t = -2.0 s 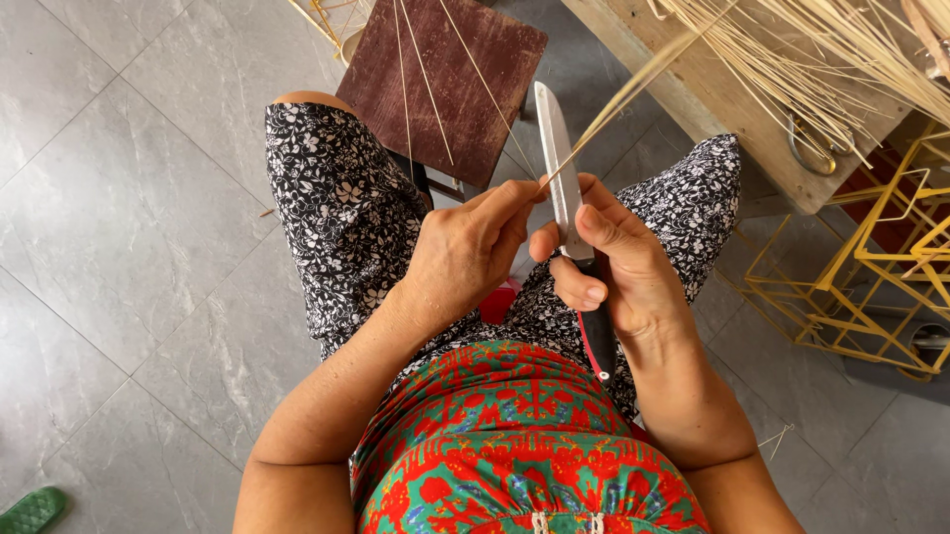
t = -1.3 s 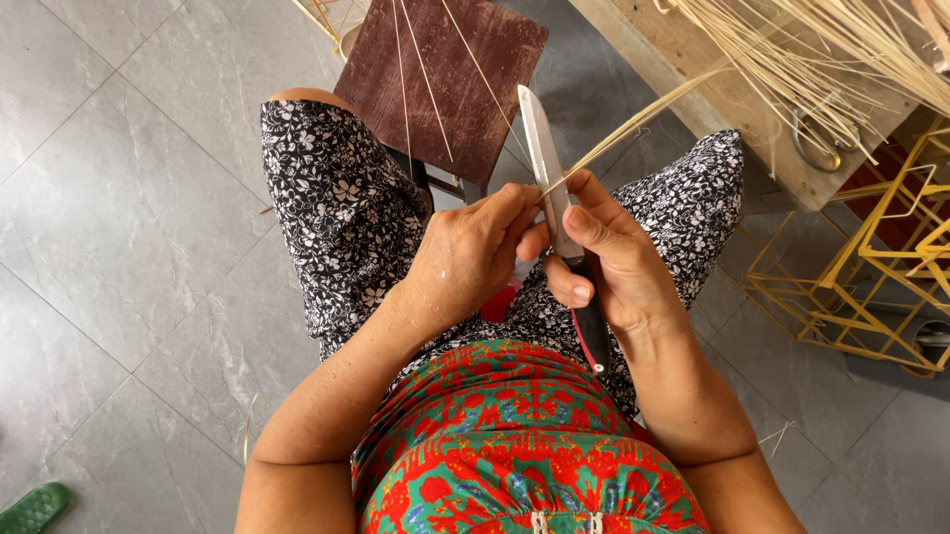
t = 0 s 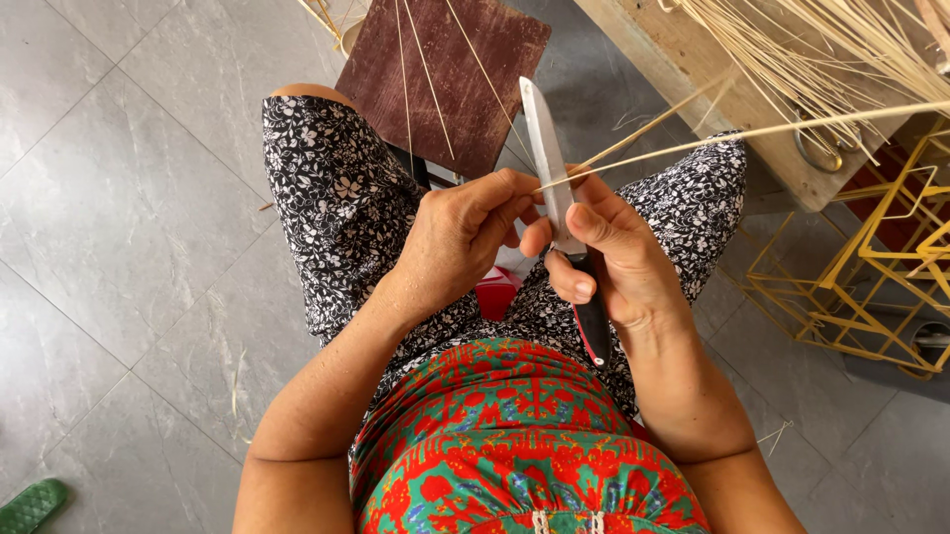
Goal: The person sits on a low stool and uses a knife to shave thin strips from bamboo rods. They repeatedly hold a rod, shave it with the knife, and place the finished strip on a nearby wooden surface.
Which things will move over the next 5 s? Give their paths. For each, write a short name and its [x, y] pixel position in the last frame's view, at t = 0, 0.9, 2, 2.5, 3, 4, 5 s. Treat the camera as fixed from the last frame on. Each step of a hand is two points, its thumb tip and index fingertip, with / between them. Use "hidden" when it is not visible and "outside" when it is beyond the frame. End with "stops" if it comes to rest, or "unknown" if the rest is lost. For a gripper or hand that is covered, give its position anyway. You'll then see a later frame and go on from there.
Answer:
black-handled knife: [566, 225] [554, 233] [551, 249] [503, 304] [497, 249] [474, 299] [500, 110]
thin bamboo strip: [572, 177] [562, 172] [555, 142] [491, 183] hidden hidden [307, 109]
left hand: [523, 201]/[536, 194] [523, 212]/[523, 203] [549, 158]/[546, 149] [639, 47]/[611, 76] unknown
right hand: [584, 206]/[549, 173] [567, 209]/[538, 182] [549, 194]/[518, 161] [459, 247]/[431, 226] [488, 220]/[469, 209] [455, 283]/[439, 268] [493, 107]/[482, 54]

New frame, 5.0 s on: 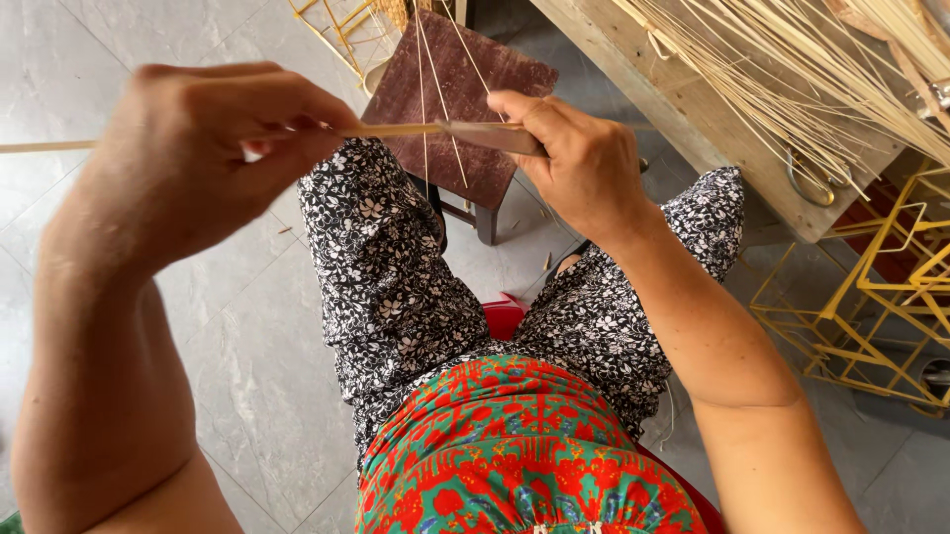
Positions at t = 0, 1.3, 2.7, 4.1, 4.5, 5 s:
black-handled knife: [517, 139] outside [529, 67] [565, 154] [596, 146] [725, 174]
thin bamboo strip: [356, 132] [556, 82] [310, 3] [498, 32] [502, 37] outside
left hand: [317, 134]/[327, 122] [551, 67]/[559, 89] outside outside outside outside
right hand: [510, 136]/[503, 91] outside [503, 38]/[495, 43] [572, 113]/[560, 91] [587, 113]/[571, 127] [700, 170]/[691, 153]

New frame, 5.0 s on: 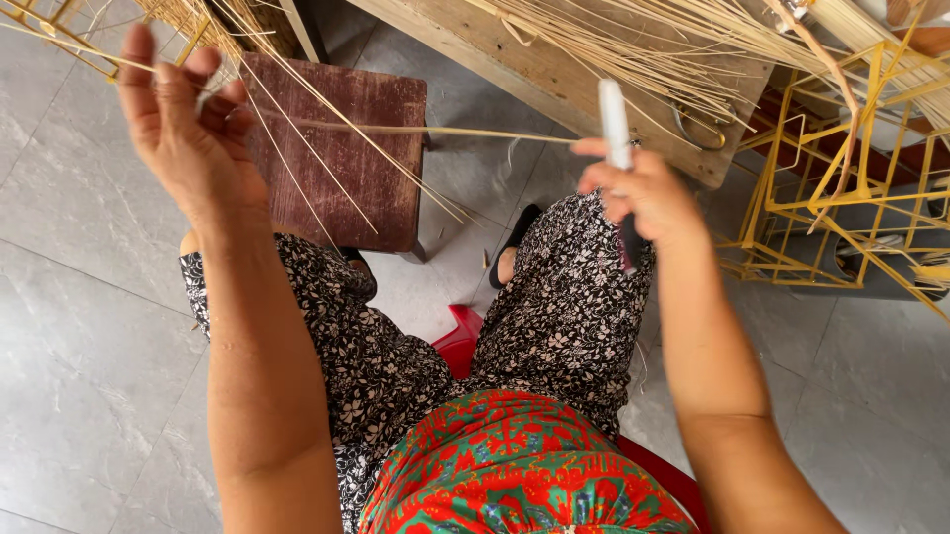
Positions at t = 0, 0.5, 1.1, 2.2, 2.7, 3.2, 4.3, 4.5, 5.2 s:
black-handled knife: [620, 171] [726, 118] [728, 135] [618, 246] [526, 236] [654, 44] [677, 87] stops
gold-handled metal scissors: [693, 125] [693, 125] [698, 132] [568, 211] [456, 176] [435, 158] [470, 189] [499, 215] [675, 279]
thin bamboo strip: [156, 70] [268, 84] [275, 142] [441, 135] [419, 136] [419, 118] [484, 163] [509, 185] [548, 243]
left hand: [156, 69]/[140, 35] [241, 80]/[235, 37] [250, 81]/[250, 28] [446, 152]/[453, 143] [420, 143]/[429, 139] [423, 130]/[431, 129] [481, 173]/[488, 173] [506, 192]/[514, 191] [534, 254]/[546, 245]
right hand: [596, 174]/[582, 156] [719, 128]/[730, 110] [707, 147]/[729, 143] [604, 236]/[584, 238] [489, 223]/[482, 236] [640, 53]/[656, 24] [487, 235]/[499, 167] [496, 247]/[518, 182] [664, 306]/[660, 262]

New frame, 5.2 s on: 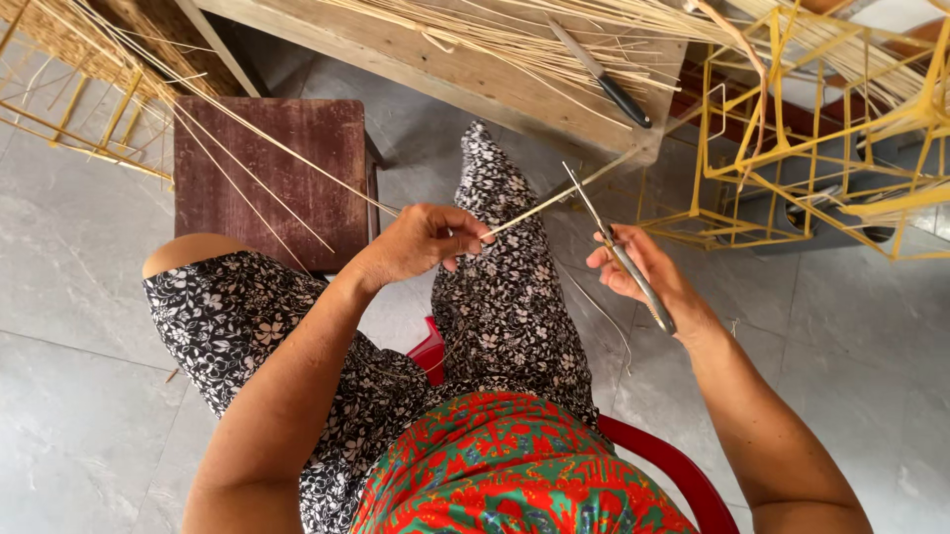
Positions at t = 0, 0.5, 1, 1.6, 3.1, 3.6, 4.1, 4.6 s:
black-handled knife: [600, 74] [600, 74] [600, 74] [600, 74] [600, 74] [600, 74] [600, 74] [586, 55]
gold-handled metal scissors: [616, 249] [612, 265] [589, 138] [577, 115] stops
thin bamboo strip: [490, 233] [489, 247] [256, 92] [174, 84] [395, 9] [347, 76] hidden hidden
left hand: [478, 245]/[489, 235] [479, 254]/[485, 253] [260, 92]/[267, 99] [140, 61]/[154, 66] [296, 69]/[294, 56] [212, 23]/outside [268, 33]/outside [257, 54]/[210, 8]
right hand: [610, 276]/[602, 236] [610, 289]/[598, 271] [586, 160]/[594, 123] [455, 143]/[451, 102] [411, 8]/[399, 2] [410, 85]/[398, 80] [500, 4]/[497, 2] [599, 48]/[599, 27]

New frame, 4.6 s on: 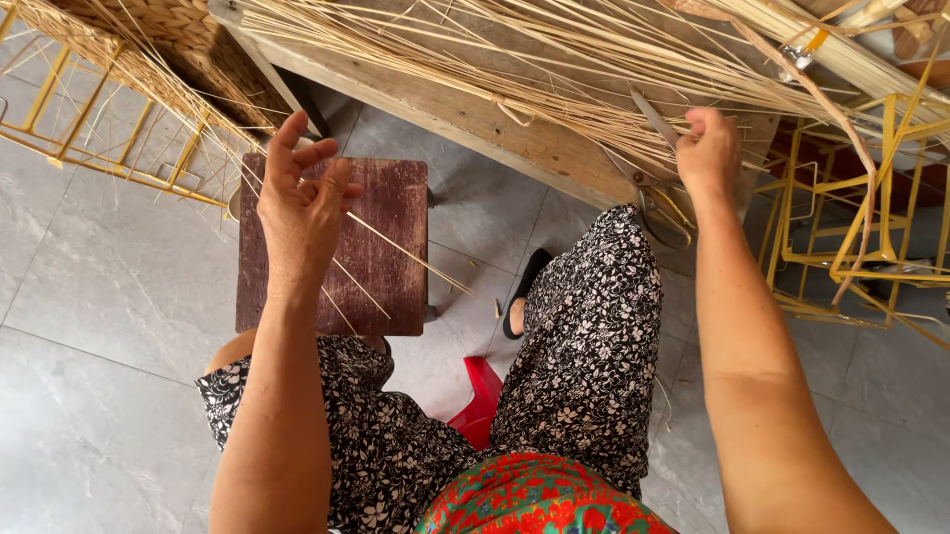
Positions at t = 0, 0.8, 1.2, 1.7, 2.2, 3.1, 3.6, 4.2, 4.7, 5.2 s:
black-handled knife: [671, 136] [705, 76] [542, 40] outside outside [651, 295] [495, 418] [474, 433] outside outside
thin bamboo strip: hidden hidden hidden hidden hidden [213, 355] [290, 426] [335, 490] outside outside
left hand: [343, 163]/[300, 116] [366, 165]/[343, 130] [360, 163]/[346, 135] [344, 165]/[333, 138] [371, 169]/[362, 138] outside [371, 463]/[359, 477] [460, 528]/outside outside outside
right hand: [685, 129]/[688, 108] [680, 84]/[695, 71] [543, 54]/[542, 44] [571, 8]/[578, 10] outside [652, 288]/[664, 269] [472, 420]/[474, 423] [454, 396]/[456, 400] outside/[505, 516] outside

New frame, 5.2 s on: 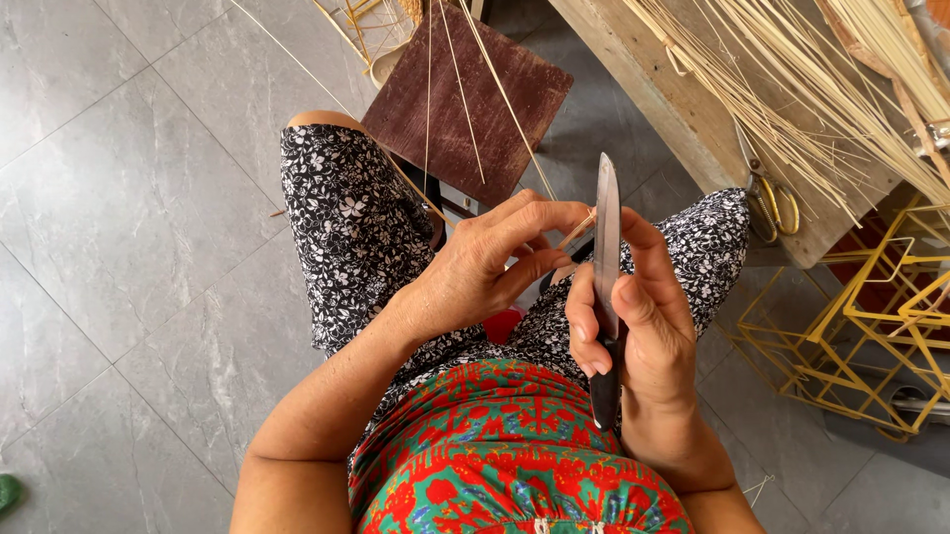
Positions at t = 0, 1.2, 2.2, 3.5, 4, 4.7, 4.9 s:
black-handled knife: [606, 289] [610, 298] [598, 316] [593, 326] [545, 341] [599, 284] [600, 274]
thin bamboo strip: [423, 200] [426, 206] [380, 201] [334, 165] [378, 240] [650, 163] [666, 118]
left hand: [562, 262]/[585, 215] [557, 257]/[587, 213] [553, 254]/[580, 224] [604, 239]/[606, 223] [687, 256]/[689, 232] [614, 187]/[617, 166] [642, 148]/[640, 128]
right hand: [633, 278]/[610, 209] [637, 285]/[612, 209] [617, 287]/[586, 218] [606, 260]/[561, 193] [519, 253]/[498, 257] [611, 210]/[575, 131] [615, 202]/[569, 131]

